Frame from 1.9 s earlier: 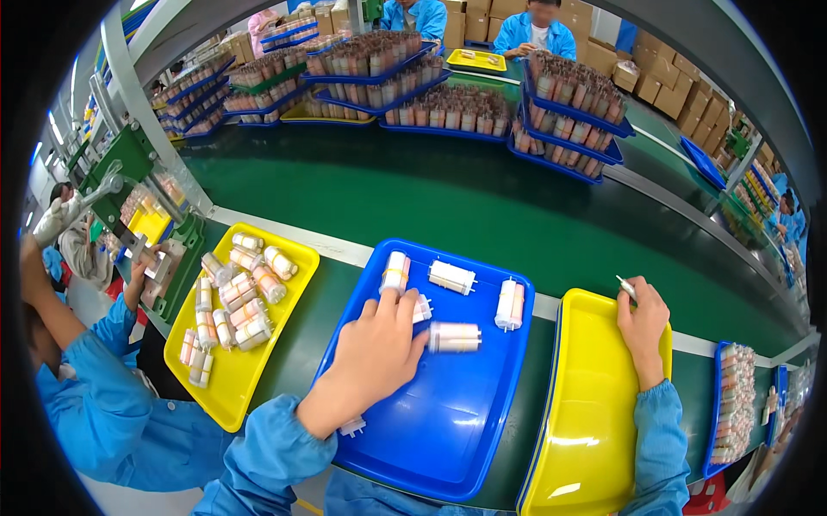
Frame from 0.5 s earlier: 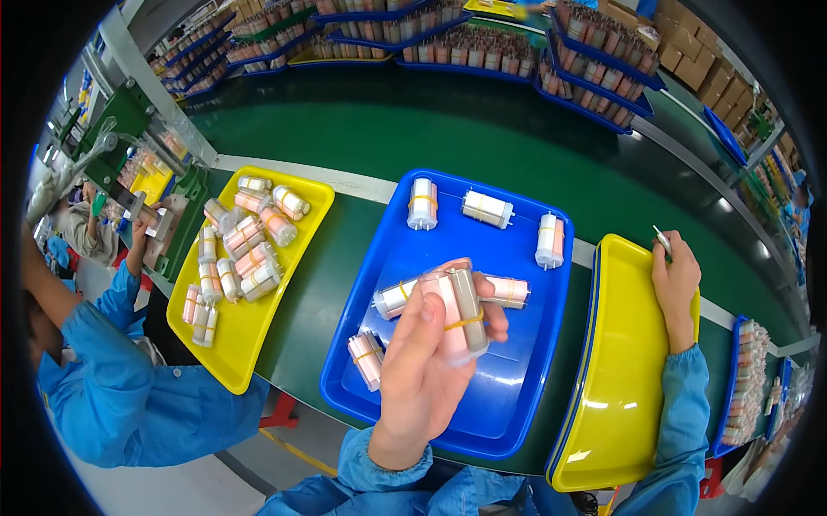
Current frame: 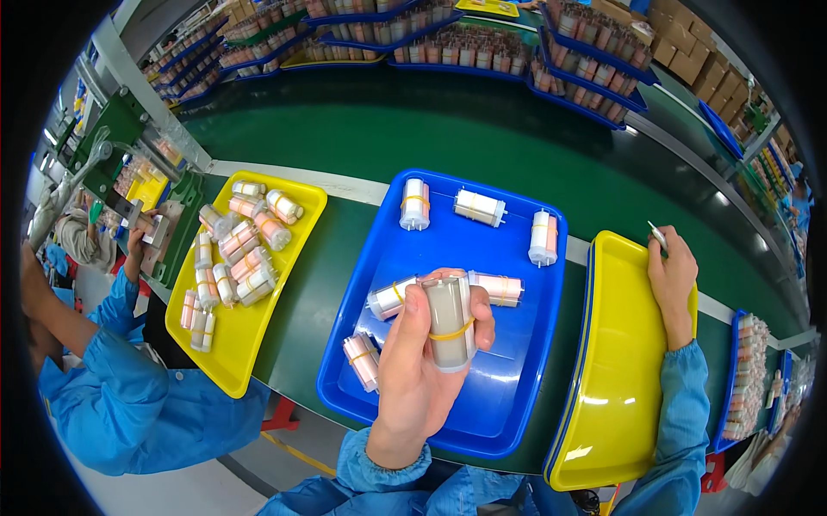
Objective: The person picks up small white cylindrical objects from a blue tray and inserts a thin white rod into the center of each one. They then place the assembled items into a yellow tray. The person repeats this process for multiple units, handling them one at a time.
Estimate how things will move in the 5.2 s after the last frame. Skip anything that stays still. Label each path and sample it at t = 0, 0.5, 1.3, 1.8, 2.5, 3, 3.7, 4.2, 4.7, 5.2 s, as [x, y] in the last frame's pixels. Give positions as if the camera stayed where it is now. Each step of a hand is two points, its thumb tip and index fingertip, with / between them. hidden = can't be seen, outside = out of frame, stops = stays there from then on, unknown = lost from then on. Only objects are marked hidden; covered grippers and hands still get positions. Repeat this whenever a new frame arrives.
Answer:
pen-shaped metal tool: [658, 236] [658, 233] [491, 354] [625, 383] [664, 384] [653, 230] [646, 256] [604, 306] [586, 286] [543, 351]
rubber-banded three-tube cylinder: [450, 322] [434, 333] [368, 352] [599, 288] [637, 291] [634, 281] [623, 253] stops
rubber-banded three-tube cylinder: [496, 289] [496, 289] [496, 289] [496, 289] [501, 289] [513, 336] [486, 343] [481, 339] [463, 341] [443, 334]
left hand: [396, 284]/[464, 274] [368, 296]/[439, 270] [313, 307]/[404, 279] [496, 341]/[474, 249] [515, 307]/[503, 263] [493, 322]/[526, 281] [432, 305]/[508, 296] [425, 295]/[495, 287] [401, 306]/[484, 281] [371, 289]/[464, 272]
right hand: [658, 238]/[660, 235] [660, 236]/[659, 233] [436, 392]/[432, 340] [616, 241]/[565, 308] [642, 259]/[615, 302] [647, 258]/[626, 282] [626, 265]/[630, 241] [612, 274]/[596, 301] [580, 289]/[569, 313] [536, 362]/[516, 370]

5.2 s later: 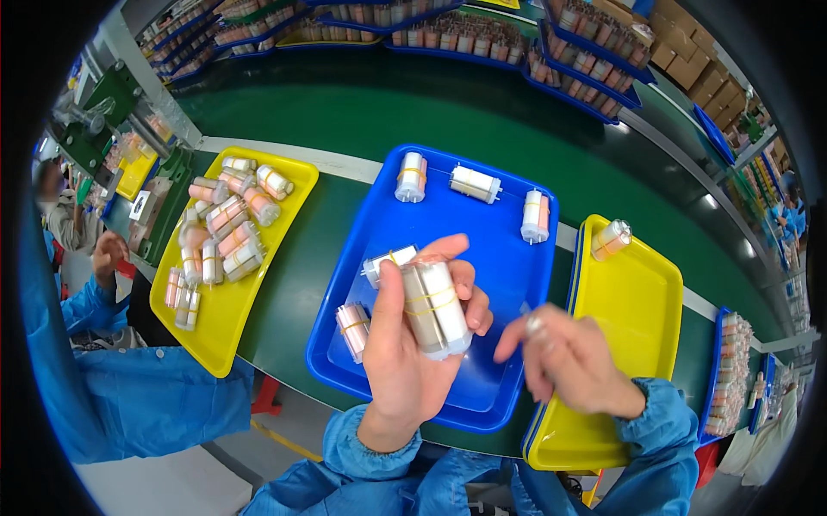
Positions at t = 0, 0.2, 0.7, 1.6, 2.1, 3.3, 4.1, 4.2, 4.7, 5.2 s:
pen-shaped metal tool: [535, 328] [433, 378] [406, 380] [475, 395] [488, 349] [488, 315] [558, 318] [563, 323] stops
rubber-banded three-tube cylinder: [435, 307] [393, 309] [350, 318] [373, 331] [398, 324] [448, 344] [510, 269] [508, 266] [527, 269] [510, 283]
rubber-banded three-tube cylinder: [389, 264] [389, 264] [389, 264] [389, 264] [389, 264] hidden [430, 282] [410, 302] [442, 323] [435, 320]
left hand: [365, 259]/[459, 245] [310, 269]/[397, 248] [263, 295]/[348, 261] [288, 308]/[363, 273] [343, 302]/[413, 267] [393, 292]/[403, 213] [451, 300]/[428, 252] [446, 315]/[421, 258] [440, 309]/[454, 274] [419, 284]/[445, 268]
right hand: [529, 337]/[507, 347] [435, 400]/[429, 408] [406, 397]/[406, 411] [429, 430]/[445, 391] [425, 389]/[465, 342] [441, 398]/[431, 306] [543, 224]/[497, 273] [541, 228]/[494, 255] [539, 216]/[519, 282] [527, 226]/[508, 306]

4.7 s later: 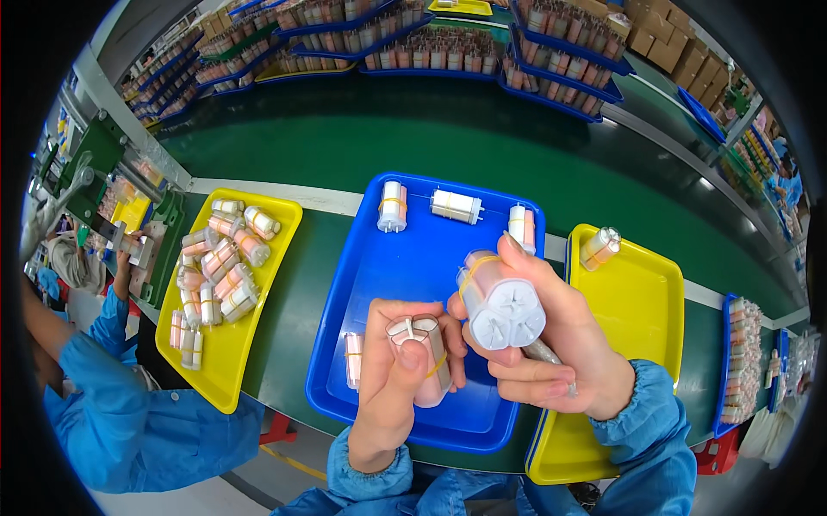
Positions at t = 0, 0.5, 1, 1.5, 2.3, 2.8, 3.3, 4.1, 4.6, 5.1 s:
pen-shaped metal tool: [543, 353] [536, 356] [568, 337] [669, 252] [668, 239] [489, 284] [471, 302] [491, 330] [491, 344] [523, 305]
rubber-banded three-tube cylinder: [499, 301] [482, 316] [504, 301] [653, 259] [621, 256] stops
rubber-banded three-tube cylinder: [421, 357] [417, 354] [417, 351] [420, 349] [427, 346] [405, 321] [387, 319] [414, 340] [405, 328] [374, 330]
left hand: [414, 347]/[432, 307] [394, 324]/[425, 301] [419, 330]/[420, 301] [430, 336]/[408, 302] [434, 335]/[408, 298] [358, 302]/[401, 261] [335, 287]/[395, 271] [413, 346]/[371, 297] [388, 320]/[399, 261] [336, 309]/[395, 267]
right hand: [510, 242]/[491, 314] [497, 255]/[482, 339] [531, 251]/[497, 308] [654, 267]/[659, 243] [648, 261]/[651, 219] [463, 290]/[466, 304] [447, 306]/[452, 321] [439, 365]/[445, 317] [429, 389]/[459, 315] [485, 308]/[474, 288]

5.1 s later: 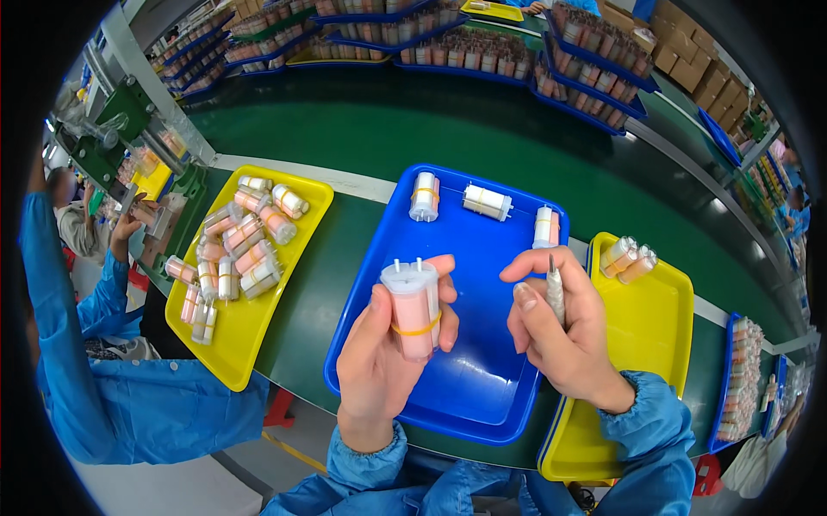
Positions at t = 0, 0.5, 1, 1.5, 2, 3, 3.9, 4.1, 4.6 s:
pen-shaped metal tool: [556, 295] [558, 288] [520, 311] [589, 394] [685, 274] [554, 370] [599, 272] [585, 282] [500, 331]
rubber-banded three-tube cylinder: [413, 310] [441, 307] [466, 332] [538, 390] [671, 289] [653, 272] stops
rubber-banded three-tube cylinder: [386, 341] [386, 341] [386, 341] [387, 340] [511, 330] [462, 349] [452, 309] [461, 314] [435, 337]
left hand: [376, 286]/[434, 252] [402, 284]/[450, 268] [450, 303]/[507, 314] [417, 366]/[371, 330] [530, 337]/[514, 290] [517, 387]/[489, 320] [451, 324]/[469, 269] [460, 313]/[473, 266] [391, 340]/[461, 276]
right hand: [520, 296]/[511, 277] [523, 290]/[511, 269] [473, 361]/[480, 294] [537, 422]/[520, 357] [669, 305]/[680, 283] [512, 384]/[516, 360] [553, 274]/[551, 300] [538, 285]/[536, 306] [452, 384]/[459, 325]

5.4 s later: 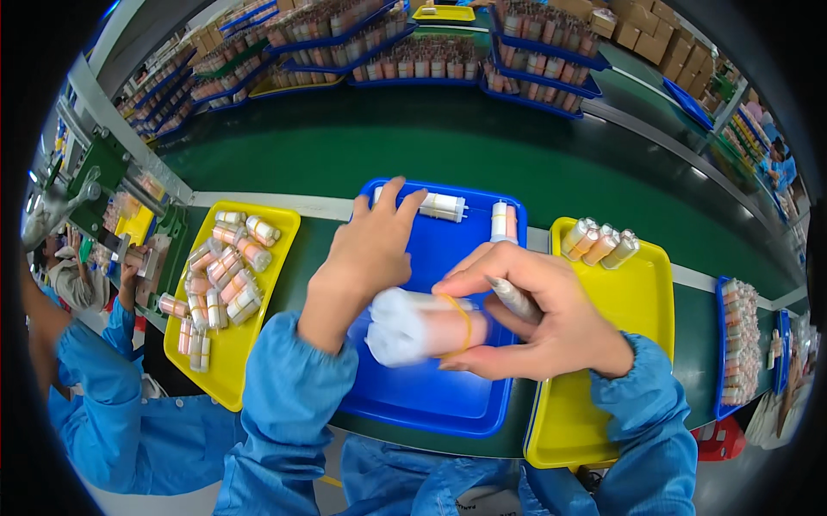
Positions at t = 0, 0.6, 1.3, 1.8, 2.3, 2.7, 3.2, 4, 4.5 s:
pen-shaped metal tool: [514, 299] [674, 250] [670, 228] [544, 169] [466, 257] [465, 259] [478, 271] [462, 289] [719, 287]
rubber-banded three-tube cylinder: [426, 328] [657, 258] [638, 258] stops
rubber-banded three-tube cylinder: [384, 197] [402, 250] [452, 310] [429, 310] [451, 316] [441, 317] [403, 310] [399, 307] [699, 281]
left hand: [404, 241]/[410, 207] [398, 276]/[415, 224] [455, 325]/[454, 270] [449, 313]/[424, 264] [427, 299]/[457, 281] [404, 288]/[471, 284] [352, 294]/[418, 271] [458, 242]/[460, 183] [454, 241]/[460, 195]
right hand: [463, 355]/[460, 297] [661, 264]/[665, 244] [645, 237]/[642, 213] [526, 182]/[513, 204] [448, 258]/[452, 270] [447, 261]/[450, 270] [441, 294]/[441, 279] [458, 338]/[448, 277] [705, 299]/[710, 281]

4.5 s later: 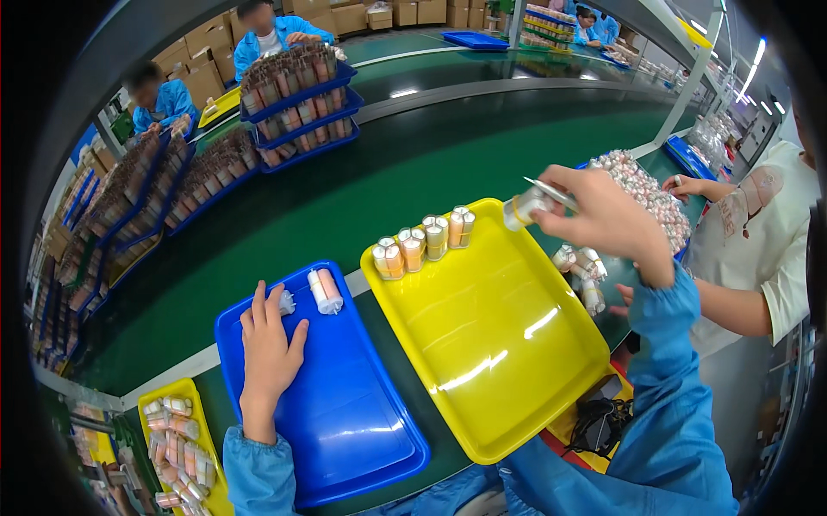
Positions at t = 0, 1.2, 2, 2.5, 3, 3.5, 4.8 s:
pen-shaped metal tool: [554, 195] [605, 275] [480, 325] [350, 363] [319, 367] [306, 322] [308, 387]
rubber-banded three-tube cylinder: [526, 208] [484, 220] stops
rubber-banded three-tube cylinder: [282, 303] [292, 281] stops
rubber-banded three-tube cylinder: hidden hidden [633, 238] [305, 369] [284, 378] [271, 438] [280, 442]
rubber-banded three-tube cylinder: hidden hidden [638, 273] [342, 400] [307, 393] [270, 384] [270, 384]
rubber-banded three-tube cylinder: hidden hidden hidden [326, 433] [331, 468] stops
left hand: [301, 325]/[280, 286] [320, 292]/[307, 258] [615, 270]/[637, 240] [340, 413]/[333, 376] [298, 388]/[262, 366] [266, 452]/[238, 381] [308, 418]/[238, 413]
right hand: [542, 220]/[543, 196] [582, 283]/[594, 264] [656, 251]/[632, 238] [325, 344]/[317, 352] [301, 359]/[287, 368] [290, 347]/[285, 349] [296, 427]/[275, 395]

